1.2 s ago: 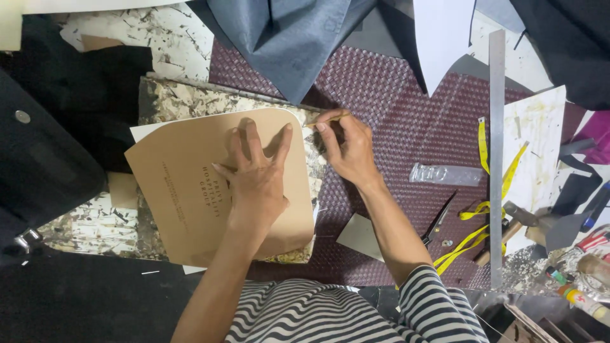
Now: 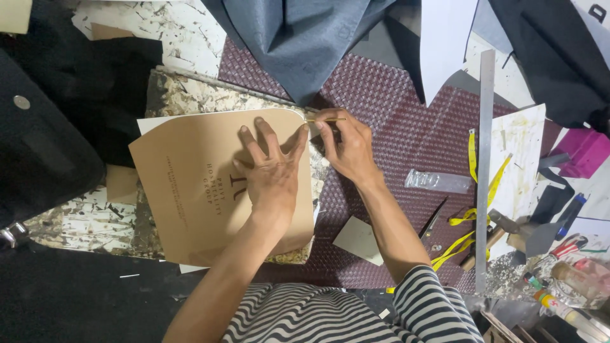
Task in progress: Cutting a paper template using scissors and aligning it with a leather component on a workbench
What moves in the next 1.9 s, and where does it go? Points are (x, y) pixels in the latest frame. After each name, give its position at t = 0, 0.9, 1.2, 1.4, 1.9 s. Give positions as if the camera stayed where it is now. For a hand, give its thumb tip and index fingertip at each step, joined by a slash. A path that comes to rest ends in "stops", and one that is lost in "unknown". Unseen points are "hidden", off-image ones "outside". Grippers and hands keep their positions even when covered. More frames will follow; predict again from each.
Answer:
thin metal craft knife: (326, 120) (328, 133) (327, 131) (334, 127) (328, 125)
left hand: (277, 176)/(300, 129) (275, 177)/(300, 127) (269, 183)/(300, 126) (268, 188)/(298, 126) (267, 191)/(298, 124)
right hand: (317, 122)/(315, 118) (317, 133)/(316, 134) (316, 131)/(314, 131) (324, 126)/(321, 125) (319, 125)/(317, 124)

